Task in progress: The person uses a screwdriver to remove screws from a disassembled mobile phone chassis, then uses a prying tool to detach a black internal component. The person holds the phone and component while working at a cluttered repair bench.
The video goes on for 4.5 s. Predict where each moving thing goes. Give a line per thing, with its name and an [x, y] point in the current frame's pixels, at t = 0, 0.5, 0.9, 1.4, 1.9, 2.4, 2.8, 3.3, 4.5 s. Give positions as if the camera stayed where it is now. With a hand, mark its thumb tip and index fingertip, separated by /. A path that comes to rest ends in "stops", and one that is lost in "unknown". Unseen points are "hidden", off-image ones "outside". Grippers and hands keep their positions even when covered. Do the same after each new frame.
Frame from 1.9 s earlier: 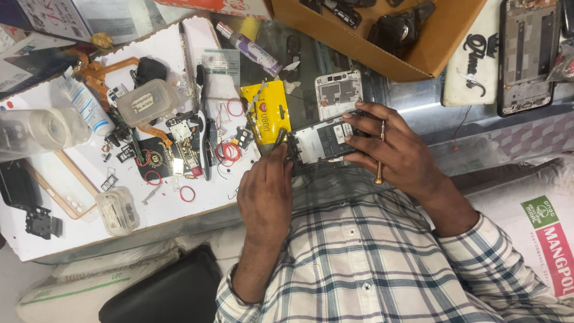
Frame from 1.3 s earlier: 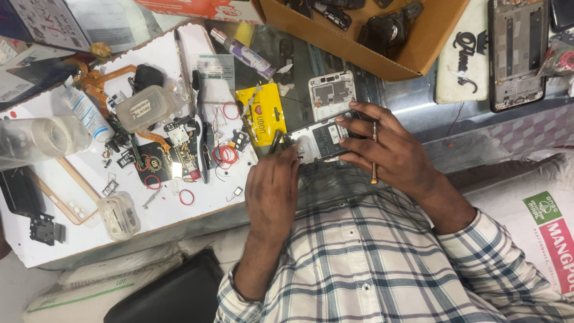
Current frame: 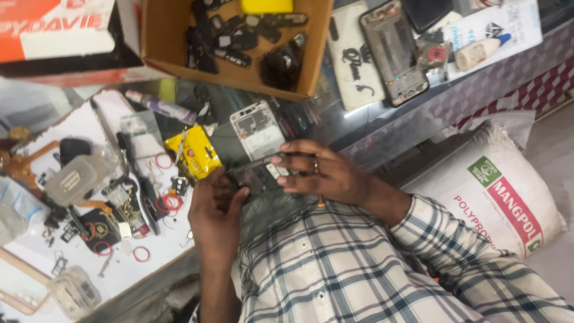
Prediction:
black phone chassis with screen: [260, 176] [259, 175] [265, 165] [267, 164] [267, 163] [273, 162] [283, 160] [286, 160] [276, 166]
thin copper-coloured screwdriver: [318, 183] [323, 176] [322, 169] [319, 169] [318, 171] [320, 174] [327, 177] [330, 175] [322, 183]
left hand: [245, 192]/[223, 171] [244, 193]/[231, 178] [248, 191]/[232, 163] [248, 190]/[231, 161] [245, 187]/[230, 160] [246, 190]/[233, 162] [255, 194]/[238, 170] [256, 200]/[239, 175] [248, 197]/[227, 166]
right hand: [289, 193]/[278, 179] [295, 189]/[286, 166] [293, 179]/[286, 157] [289, 177]/[282, 156] [287, 177]/[282, 158] [289, 179]/[286, 158] [298, 178]/[295, 161] [301, 177]/[296, 162] [294, 184]/[290, 168]

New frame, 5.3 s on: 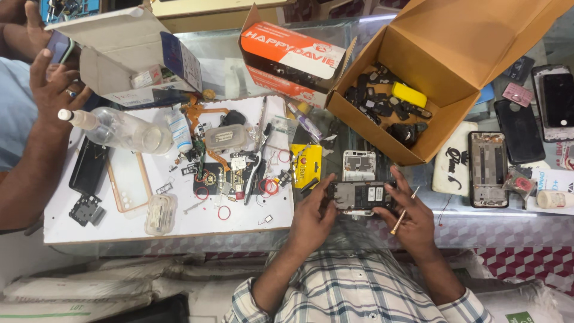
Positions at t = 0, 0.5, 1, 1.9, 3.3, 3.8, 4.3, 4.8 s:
black phone chassis with screen: [360, 196] [361, 194] [363, 194] [356, 188] [356, 188] [355, 188] [354, 186] [347, 208]
thin copper-coloured screwdriver: [404, 211] [410, 205] [411, 204] [409, 176] stops
black brush-like tool with pale handle: hidden hidden hidden hidden [398, 212] [396, 202] [383, 200] [388, 186]
left hand: [333, 204]/[331, 175] [352, 218]/[333, 174] [347, 215]/[338, 176] [288, 187]/[279, 179] [349, 222]/[334, 206] [336, 218]/[337, 196] [338, 217]/[335, 207] [306, 218]/[312, 220]
right hand: [376, 213]/[386, 185] [381, 207]/[389, 185] [389, 196]/[392, 182] [416, 204]/[409, 169] [399, 218]/[398, 200] [385, 212]/[380, 198] [366, 213]/[371, 191] [376, 210]/[374, 195]

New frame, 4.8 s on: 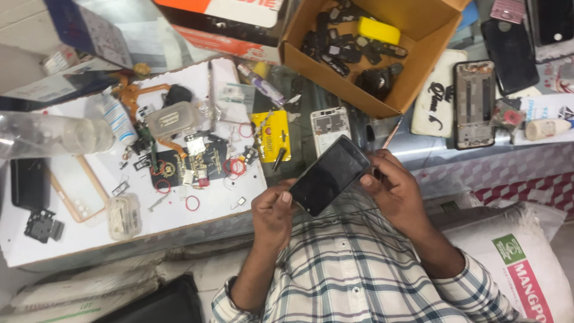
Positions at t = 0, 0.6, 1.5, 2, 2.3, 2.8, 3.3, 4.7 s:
black phone chassis with screen: [330, 176] [349, 190] [340, 170] [345, 163] stops
black brush-like tool with pale handle: [371, 147] [377, 154] [358, 174] [374, 163] [378, 163] [372, 159] [365, 156] [378, 142]
left hand: [287, 194]/[294, 194] [318, 191]/[342, 185] [337, 187]/[323, 162] [344, 169]/[343, 139] [339, 167]/[339, 141] [337, 170]/[337, 146] [334, 165]/[333, 138] [336, 165]/[333, 131]
right hand: [361, 178]/[357, 159] [375, 182]/[366, 184] [360, 177]/[360, 147] [371, 169]/[349, 151] [374, 164]/[355, 150] [363, 158]/[347, 150] [361, 158]/[364, 150] [385, 141]/[387, 142]

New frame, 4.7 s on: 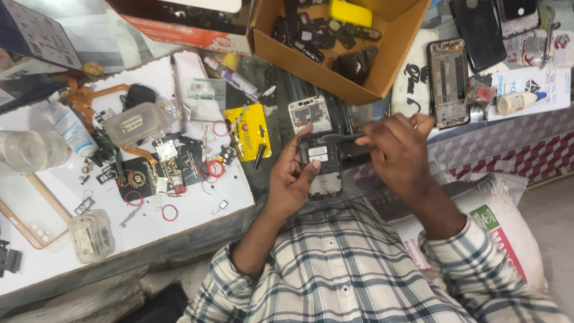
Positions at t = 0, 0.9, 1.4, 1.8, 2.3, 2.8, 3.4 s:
black brush-like tool with pale handle: [357, 137] [358, 169] [373, 154] [368, 154] [355, 157] [346, 174] [353, 169]
left hand: [317, 165]/[309, 130] [313, 162]/[302, 126] [318, 165]/[308, 132] [319, 166]/[308, 130] [316, 161]/[306, 133] [292, 154]/[310, 129] [286, 158]/[314, 121]
right hand: [363, 137]/[366, 137] [357, 172]/[358, 164] [377, 166]/[366, 171] [376, 161]/[370, 156] [352, 162]/[357, 154] [345, 171]/[317, 155] [346, 172]/[319, 156]

